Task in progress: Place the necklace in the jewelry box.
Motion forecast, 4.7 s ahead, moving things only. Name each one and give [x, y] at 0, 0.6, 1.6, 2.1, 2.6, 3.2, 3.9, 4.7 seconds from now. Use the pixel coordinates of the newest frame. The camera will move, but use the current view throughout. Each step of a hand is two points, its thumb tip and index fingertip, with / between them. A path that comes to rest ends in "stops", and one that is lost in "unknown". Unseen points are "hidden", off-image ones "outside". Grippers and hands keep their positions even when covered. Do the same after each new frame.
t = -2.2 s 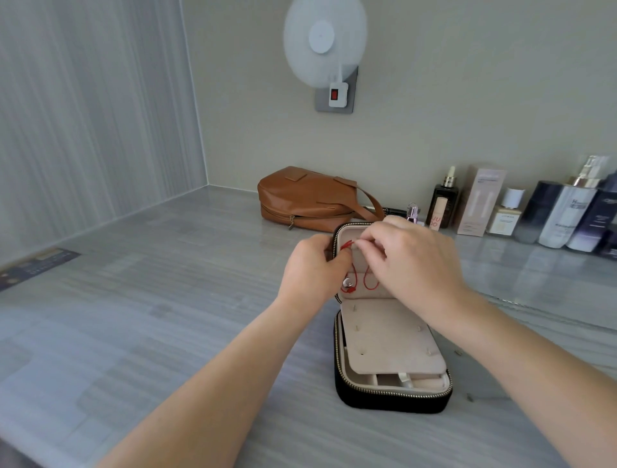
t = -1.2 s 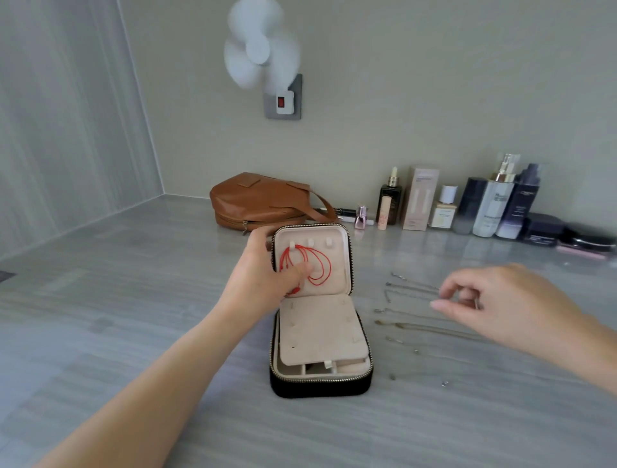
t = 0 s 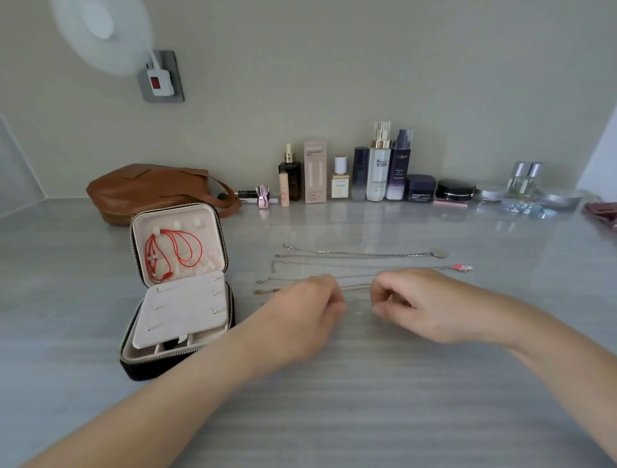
thin gold chain necklace: [359, 315] [343, 302] [346, 286] [287, 230] [226, 223] [200, 245] [193, 251] [181, 244]
left hand: [344, 298]/[343, 306] [321, 284]/[319, 288] [318, 238]/[346, 252] [265, 198]/[284, 232] [199, 209]/[202, 223] [186, 220]/[183, 236] [192, 230]/[157, 200] [173, 222]/[164, 211]
right hand: [369, 305]/[377, 313] [352, 311]/[355, 293] [341, 272]/[326, 277] [289, 185]/[277, 175] [216, 206]/[211, 207] [187, 234]/[178, 227] [164, 211]/[164, 219] [162, 207]/[189, 210]

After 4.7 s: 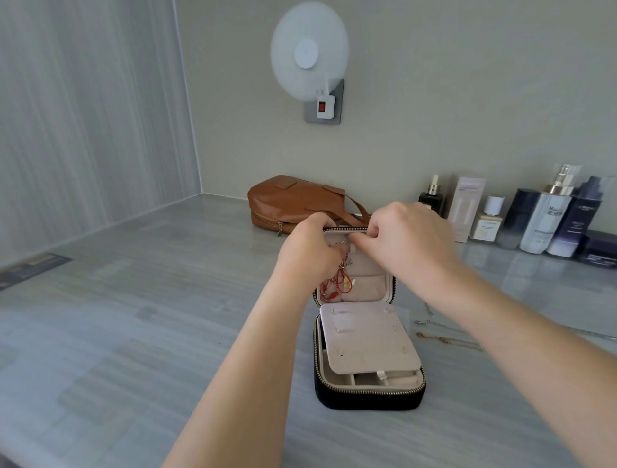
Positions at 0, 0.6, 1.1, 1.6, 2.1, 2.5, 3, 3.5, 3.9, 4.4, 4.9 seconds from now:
thin gold chain necklace: [345, 264] [354, 272] [359, 278] stops
gold necklace with black pendant: [460, 343] [460, 343] [460, 343] outside outside [547, 305] [396, 261] [345, 274] [339, 270] [334, 272] [332, 271]
left hand: [348, 243]/[338, 229] [356, 261]/[327, 226] [389, 238]/[353, 202] [391, 232]/[368, 201] [490, 272]/[499, 259] [487, 254]/[521, 275] [386, 241]/[389, 258] [352, 242]/[354, 260] [343, 238]/[339, 237] [333, 250]/[315, 259] [328, 250]/[318, 259]
right hand: [348, 227]/[368, 234] [363, 270]/[387, 283] [528, 346]/[532, 333] [523, 356]/[535, 356] [534, 315]/[547, 325] [486, 225]/[484, 228] [406, 228]/[405, 233] [349, 255]/[338, 255] [338, 246]/[346, 250] [325, 233]/[325, 234] [330, 230]/[347, 230]

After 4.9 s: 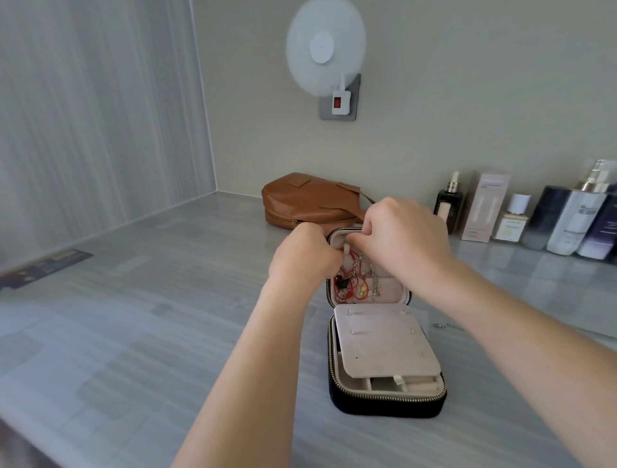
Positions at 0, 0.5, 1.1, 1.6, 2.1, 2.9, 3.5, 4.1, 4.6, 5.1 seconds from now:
bunch of silver necklaces: [445, 326] [445, 326] [445, 326] [558, 328] [553, 330] [569, 345] [585, 318] [616, 306] [514, 270] [426, 283]
left hand: [343, 249]/[333, 258] [355, 261]/[332, 254] [417, 262]/[375, 200] [463, 267]/[434, 209] [507, 292]/[494, 256] [550, 334]/[526, 328] [561, 314]/[551, 311] [582, 308]/[605, 318] [510, 246]/[515, 272] [427, 257]/[424, 278]
right hand: [345, 228]/[363, 229] [360, 271]/[389, 285] [549, 351]/[556, 332] [548, 318]/[556, 316] [547, 325]/[552, 331] [555, 355]/[550, 334] [564, 311]/[576, 323] [602, 262]/[597, 248] [573, 270]/[558, 262] [421, 280]/[411, 239]

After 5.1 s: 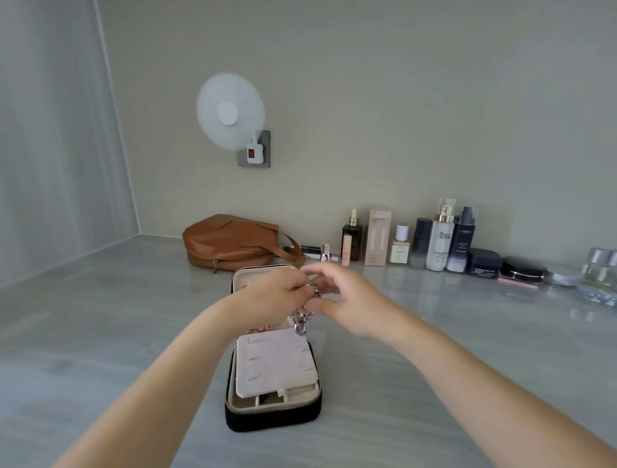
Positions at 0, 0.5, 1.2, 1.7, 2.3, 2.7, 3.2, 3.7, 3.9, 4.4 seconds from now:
bunch of silver necklaces: [307, 307] [289, 290] [280, 284] [278, 292] [277, 292] [276, 290] [274, 291] [275, 293] stops
left hand: [311, 285]/[305, 303] [286, 275]/[291, 289] [292, 283]/[261, 250] [279, 276]/[267, 256] [274, 274]/[266, 257] [280, 275]/[266, 257] [279, 274]/[268, 259] stops
right hand: [303, 305]/[297, 272] [289, 281]/[288, 288] [275, 256]/[282, 258] [275, 264]/[294, 262] [286, 286]/[303, 282] [265, 265]/[283, 264] [277, 262]/[284, 266] [285, 274]/[295, 278] [279, 266]/[287, 264] [286, 280]/[297, 268]

